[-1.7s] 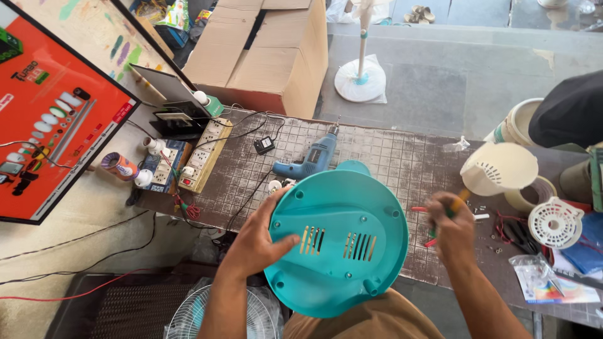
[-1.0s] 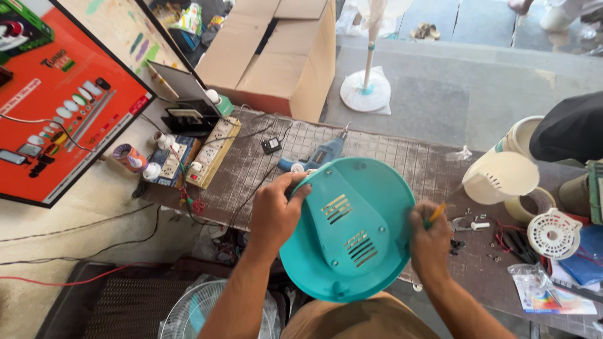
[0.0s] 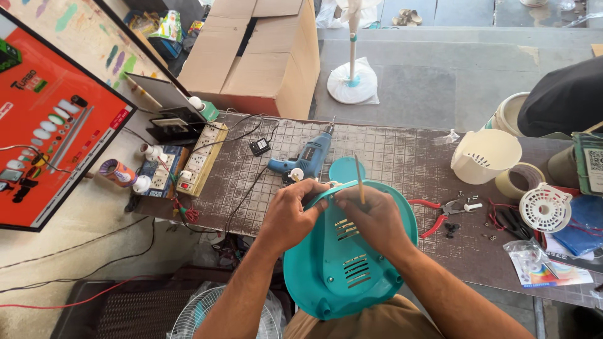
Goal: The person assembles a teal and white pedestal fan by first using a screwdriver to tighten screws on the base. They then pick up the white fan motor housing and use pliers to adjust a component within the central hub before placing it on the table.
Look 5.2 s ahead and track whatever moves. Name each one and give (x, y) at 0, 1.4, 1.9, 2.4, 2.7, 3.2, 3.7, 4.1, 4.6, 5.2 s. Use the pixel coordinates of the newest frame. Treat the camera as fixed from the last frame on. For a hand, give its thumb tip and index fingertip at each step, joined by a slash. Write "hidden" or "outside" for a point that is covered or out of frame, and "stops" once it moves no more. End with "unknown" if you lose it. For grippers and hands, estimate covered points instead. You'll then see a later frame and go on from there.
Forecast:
green and yellow screwdriver: (362, 193) (364, 195) (355, 193) (357, 189) (353, 193) (352, 199) (352, 197) (354, 196) (344, 201) (347, 194)

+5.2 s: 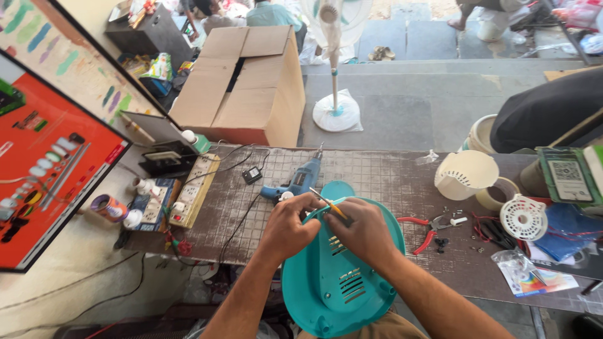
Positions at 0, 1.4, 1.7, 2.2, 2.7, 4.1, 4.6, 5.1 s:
green and yellow screwdriver: (337, 211) hidden (384, 230) (381, 221) (376, 221) (366, 211) stops
left hand: (313, 221)/(322, 204) (328, 223)/(320, 204) (331, 221)/(321, 207) (334, 218)/(323, 209) (335, 219)/(324, 210) (328, 212)/(331, 200) (332, 215)/(333, 204) (334, 217)/(334, 207)
right hand: (329, 217)/(333, 214) (343, 219)/(341, 209) (409, 248)/(383, 222) (398, 239)/(394, 215) (396, 242)/(388, 218) (395, 228)/(387, 206) (398, 225)/(397, 216) (398, 221)/(393, 217)

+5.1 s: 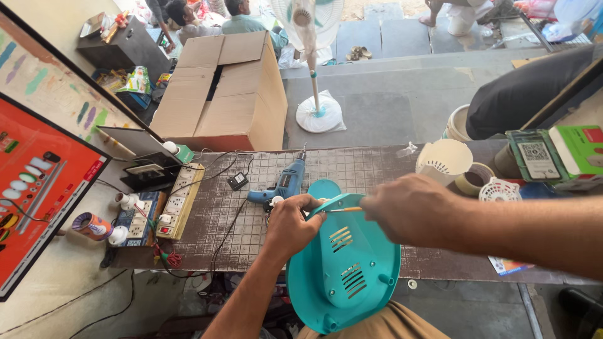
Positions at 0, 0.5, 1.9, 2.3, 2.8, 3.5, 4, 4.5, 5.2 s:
green and yellow screwdriver: (356, 209) (358, 213) (362, 208) (364, 213) (359, 208) (362, 215) (360, 213) (357, 209) (363, 219)
right hand: (384, 213)/(380, 210) (378, 217)/(380, 218) (375, 214)/(371, 203) (367, 214)/(373, 221) (391, 222)/(370, 198) (378, 219)/(370, 213) (393, 227)/(373, 204) (390, 225)/(375, 202) (368, 227)/(366, 215)

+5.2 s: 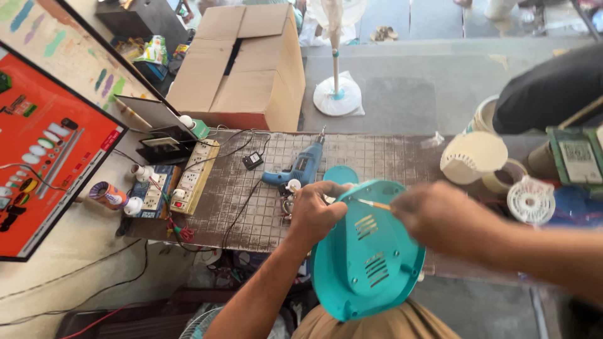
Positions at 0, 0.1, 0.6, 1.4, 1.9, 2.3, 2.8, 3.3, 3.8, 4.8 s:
teal round fan base: (367, 250) (366, 252) (368, 251) (370, 249) (371, 248) (372, 246) (372, 249) (372, 249) (343, 237) (344, 238)
green and yellow screwdriver: (384, 207) (385, 203) (385, 209) (389, 198) (393, 201) (393, 187) (400, 193) (396, 203) (498, 242) (471, 229)
left hand: (339, 208)/(346, 191) (339, 208)/(346, 191) (340, 207)/(347, 193) (342, 207)/(347, 194) (344, 203)/(351, 189) (343, 204)/(350, 189) (347, 207)/(353, 194) (344, 206)/(350, 191) (302, 204)/(306, 182) (301, 212)/(315, 173)
right hand: (390, 215)/(388, 202) (401, 206)/(401, 203) (400, 215)/(394, 211) (401, 205)/(400, 204) (394, 202)/(397, 210) (418, 208)/(400, 186) (403, 209)/(392, 186) (408, 216)/(407, 223) (490, 252)/(483, 249) (429, 221)/(430, 218)

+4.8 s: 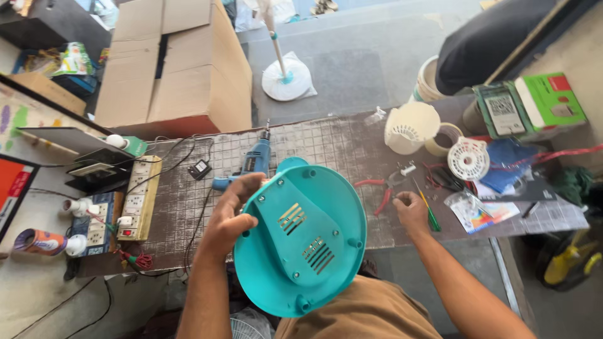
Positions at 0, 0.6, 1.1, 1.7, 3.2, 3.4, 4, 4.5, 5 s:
teal round fan base: (300, 241) (303, 241) (298, 238) (293, 219) (295, 233) (292, 223) (227, 229) (263, 214) (260, 214)
small black rubber foot: hidden (319, 172) (312, 173) (294, 153) (299, 167) (293, 156) (184, 175) (236, 150) (230, 151)
left hand: (250, 223)/(261, 178) (255, 222)/(272, 183) (252, 217)/(267, 178) (243, 194)/(242, 174) (245, 219)/(244, 213) (238, 222)/(228, 204) (252, 294)/(242, 276) (264, 282)/(257, 260) (262, 279)/(255, 258)
right hand: (392, 198)/(392, 195) (323, 173)/(323, 173) (348, 165)/(348, 155) (397, 197)/(402, 194) (358, 186)/(360, 171) (356, 205)/(343, 194) (384, 191)/(379, 188) (393, 192)/(394, 190) (315, 191)/(316, 189)

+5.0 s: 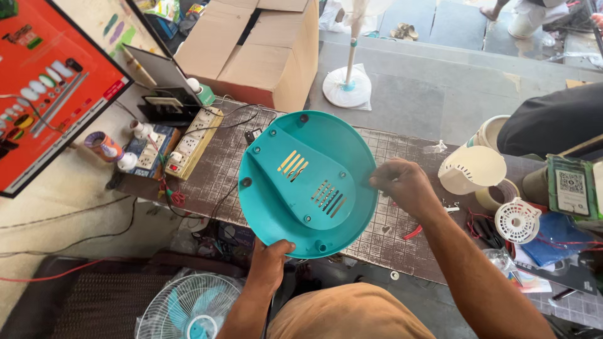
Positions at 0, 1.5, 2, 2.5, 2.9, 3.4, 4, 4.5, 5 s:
teal round fan base: (308, 185) (302, 182) (299, 178) (299, 178) (300, 193) (308, 186) (318, 189) (329, 207) (277, 128)
small black rubber foot: (304, 119) (265, 128) (261, 124) (258, 125) (258, 142) (258, 144) (271, 148) (288, 169) (222, 87)
left hand: (291, 243)/(289, 222) (318, 245)/(311, 229) (313, 238)/(308, 219) (316, 238)/(310, 219) (321, 251)/(314, 228) (314, 262)/(309, 237) (282, 227)/(267, 200) (287, 233)/(272, 213) (209, 137)/(219, 132)
right hand: (373, 181)/(372, 181) (410, 220)/(405, 214) (347, 232)/(344, 230) (343, 228)/(347, 218) (347, 231)/(337, 219) (361, 215)/(353, 204) (367, 214)/(359, 202) (370, 233)/(365, 219) (358, 177)/(348, 177)

